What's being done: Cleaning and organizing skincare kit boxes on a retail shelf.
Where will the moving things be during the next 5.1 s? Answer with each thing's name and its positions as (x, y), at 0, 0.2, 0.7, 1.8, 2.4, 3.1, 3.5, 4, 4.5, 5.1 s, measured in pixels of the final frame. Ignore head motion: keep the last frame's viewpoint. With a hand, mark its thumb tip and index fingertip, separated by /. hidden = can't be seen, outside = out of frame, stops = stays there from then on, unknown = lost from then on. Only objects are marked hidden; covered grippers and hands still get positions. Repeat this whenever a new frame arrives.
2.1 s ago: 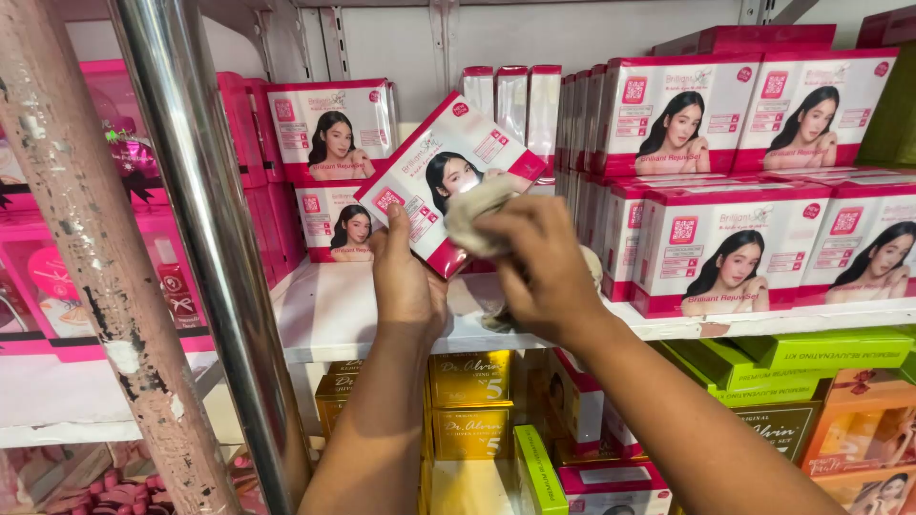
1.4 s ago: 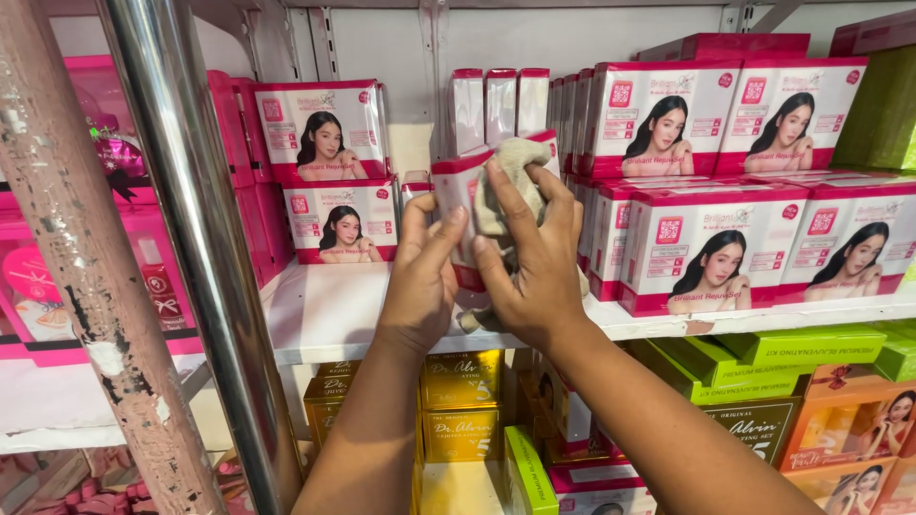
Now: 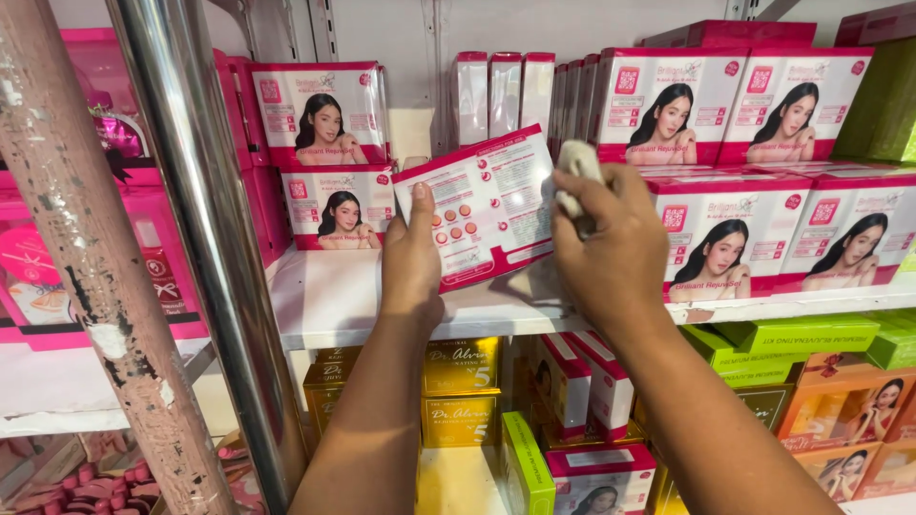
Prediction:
pink and white skincare kit box: (479, 207) (481, 207) (481, 219) (418, 179) (385, 170) (389, 76) (421, 77) (436, 74) stops
beige cleaning cloth: (572, 193) (594, 168) (538, 205) (533, 201) (473, 265) (507, 270) stops
left hand: (417, 186)/(438, 199) (411, 188)/(436, 204) (417, 191)/(441, 204) (351, 197)/(372, 202) (337, 201)/(349, 213) (423, 90)/(376, 109) (453, 56)/(406, 80) (459, 71)/(416, 72) (458, 83)/(411, 21) (444, 102)/(422, 57)
right hand: (558, 209)/(560, 175) (560, 187)/(603, 92) (520, 206)/(504, 136) (543, 205)/(572, 160) (486, 280)/(465, 248) (431, 191)/(428, 107) (442, 148)/(443, 93) (453, 135)/(458, 90) (468, 115)/(481, 42) (445, 142)/(446, 74)

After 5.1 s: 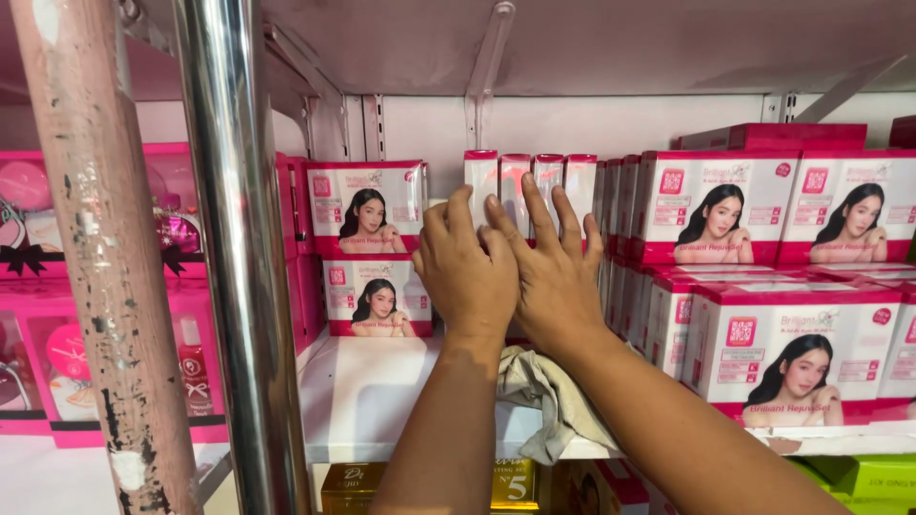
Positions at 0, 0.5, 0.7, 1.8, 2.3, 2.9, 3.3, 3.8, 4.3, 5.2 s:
pink and white skincare kit box: (481, 195) (483, 192) (486, 197) (495, 207) (497, 207) (473, 198) stops
left hand: (487, 230)/(467, 190) (482, 233)/(465, 185) (485, 233)/(462, 187) (505, 256)/(465, 196) (506, 262)/(470, 217) (468, 238)/(435, 196) (386, 235)/(358, 195) (364, 232)/(323, 204) (370, 231)/(332, 216) (360, 207)/(332, 220)
right hand: (488, 268)/(490, 205) (489, 266)/(487, 210) (496, 261)/(495, 211) (524, 283)/(533, 208) (517, 274)/(549, 205) (510, 276)/(531, 192) (452, 265)/(430, 192) (384, 225)/(421, 183) (373, 230)/(416, 190) (397, 196)/(422, 177)

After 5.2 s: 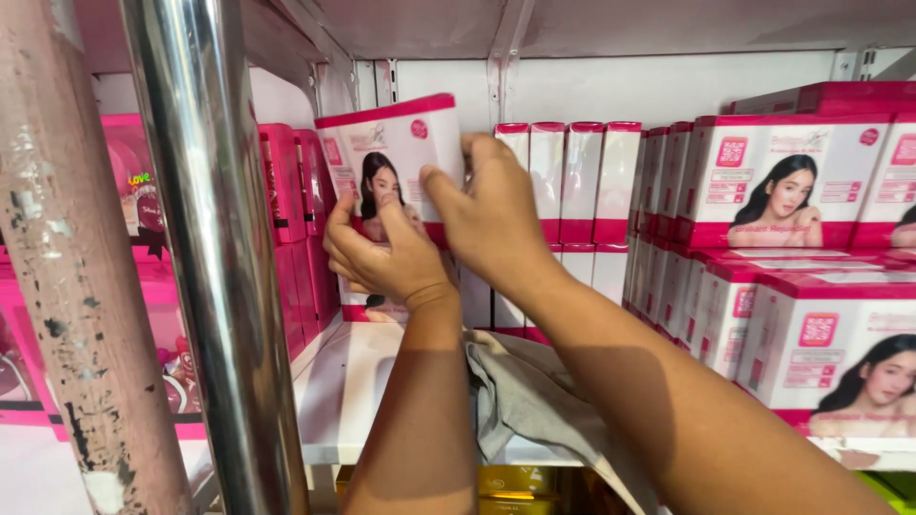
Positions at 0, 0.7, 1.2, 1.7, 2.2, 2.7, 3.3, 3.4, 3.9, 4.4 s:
beige cleaning cloth: (530, 401) (530, 401) (530, 401) (536, 435) (582, 426) (708, 358) (593, 313) (589, 305) (673, 323) (649, 356)
pink and white skincare kit box: (394, 172) (616, 258) (584, 256) (539, 245) (567, 274) (617, 319) (589, 302) (585, 303) (557, 302) (570, 305)
left hand: (383, 185)/(352, 200) (512, 253)/(515, 249) (511, 267)/(483, 255) (468, 276)/(450, 272) (519, 278)/(485, 270) (569, 307)/(539, 299) (525, 302)/(495, 297) (505, 302)/(493, 300) (472, 287)/(477, 302) (487, 311)/(529, 305)
right hand: (427, 172)/(453, 150) (722, 224)/(692, 226) (680, 346)/(695, 322) (503, 460)/(493, 388) (604, 442)/(601, 405) (701, 386)/(720, 328) (594, 373)/(578, 305) (580, 373)/(549, 315) (660, 336)/(664, 259) (609, 414)/(595, 389)

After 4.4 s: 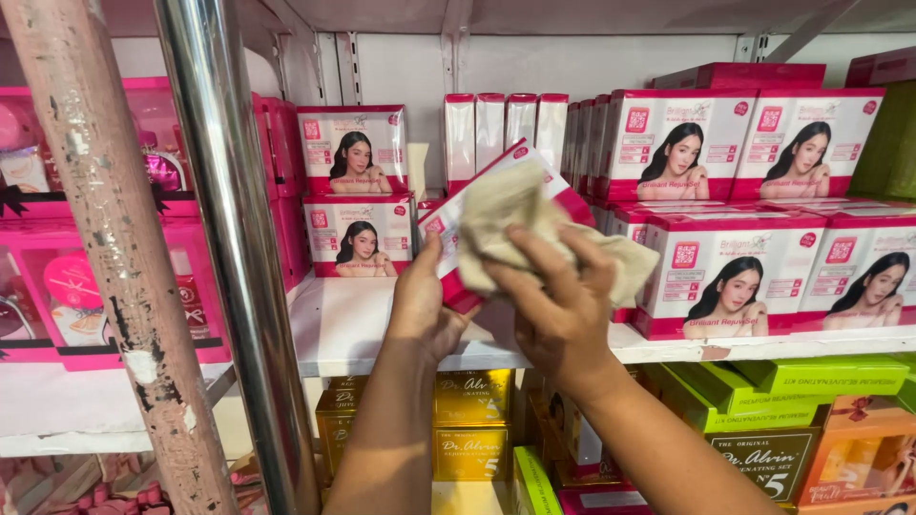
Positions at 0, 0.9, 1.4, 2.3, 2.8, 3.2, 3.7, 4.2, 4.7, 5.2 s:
beige cleaning cloth: (522, 229) (559, 210) (548, 178) (556, 244) (591, 225) (564, 232) (530, 241) (520, 227) (518, 229) (523, 241)
pink and white skincare kit box: (494, 226) (496, 235) (508, 239) (521, 261) (508, 262) (482, 246) (456, 239) (453, 234) (453, 233) (464, 237)
left hand: (431, 234)/(465, 232) (466, 244)/(454, 223) (483, 250)/(467, 216) (470, 252)/(497, 232) (434, 237)/(449, 233) (436, 235)/(437, 235) (416, 233)/(405, 231) (415, 228)/(409, 220) (417, 229)/(407, 220) (428, 232)/(419, 215)
right hand: (509, 286)/(496, 263) (563, 246)/(552, 190) (568, 207)/(547, 168) (492, 263)/(570, 191) (562, 268)/(612, 192) (544, 236)/(561, 182) (515, 250)/(523, 211) (521, 243)/(519, 202) (521, 253)/(519, 200) (530, 259)/(532, 195)

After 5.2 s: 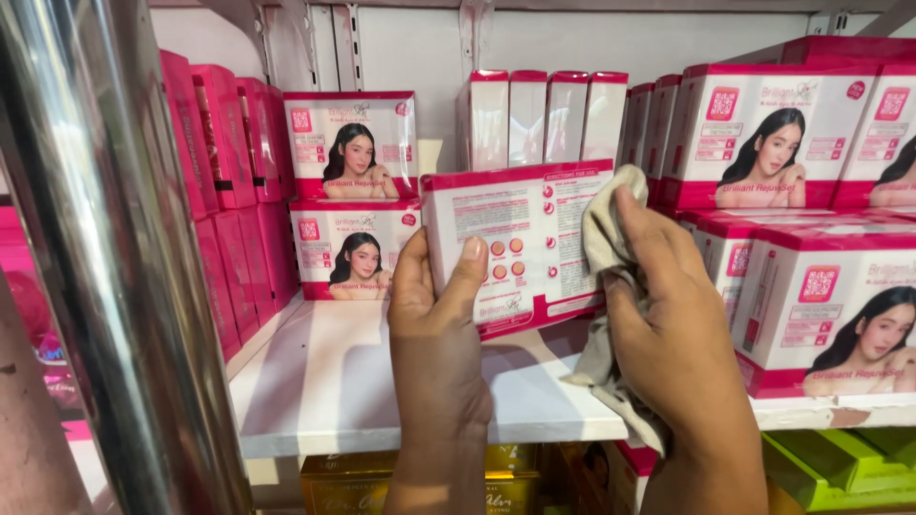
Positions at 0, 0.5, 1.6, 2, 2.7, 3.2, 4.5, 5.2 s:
beige cleaning cloth: (611, 257) (637, 262) (658, 256) (560, 228) (563, 242) (584, 231) (558, 256) (658, 223)
pink and white skincare kit box: (522, 250) (559, 228) (553, 239) (586, 232) (554, 238) (543, 255) (554, 255) (518, 234)
left hand: (474, 244)/(459, 219) (521, 215)/(506, 194) (481, 211)/(486, 226) (488, 256)/(493, 227) (457, 239)/(485, 219) (473, 238)/(499, 225) (468, 247)/(491, 236) (429, 258)/(462, 243)
right hand: (614, 282)/(623, 193) (633, 283)/(631, 189) (663, 286)/(654, 201) (553, 315)/(518, 225) (544, 334)/(515, 264) (587, 302)/(546, 238) (579, 326)/(524, 266) (652, 297)/(616, 272)

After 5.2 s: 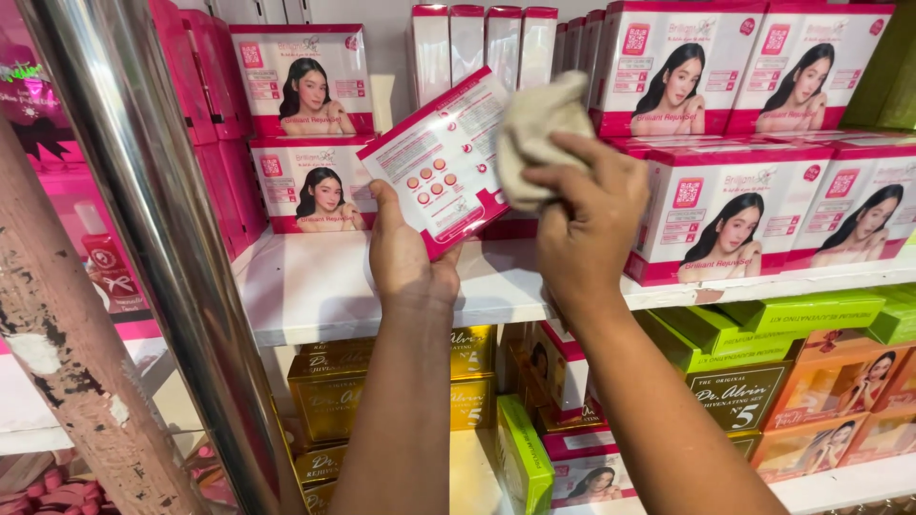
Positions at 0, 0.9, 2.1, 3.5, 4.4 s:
beige cleaning cloth: (544, 140) (514, 237) (485, 255) stops
pink and white skincare kit box: (451, 162) (441, 147) (486, 137) (422, 66) (373, 14)
left hand: (372, 185)/(403, 172) (356, 188)/(381, 173) (384, 164)/(411, 137) (465, 166)/(409, 92) (387, 53)/(354, 12)
right hand: (550, 205)/(520, 184) (524, 201)/(549, 175) (542, 156)/(562, 105) (471, 170)/(450, 121) (408, 70)/(400, 36)

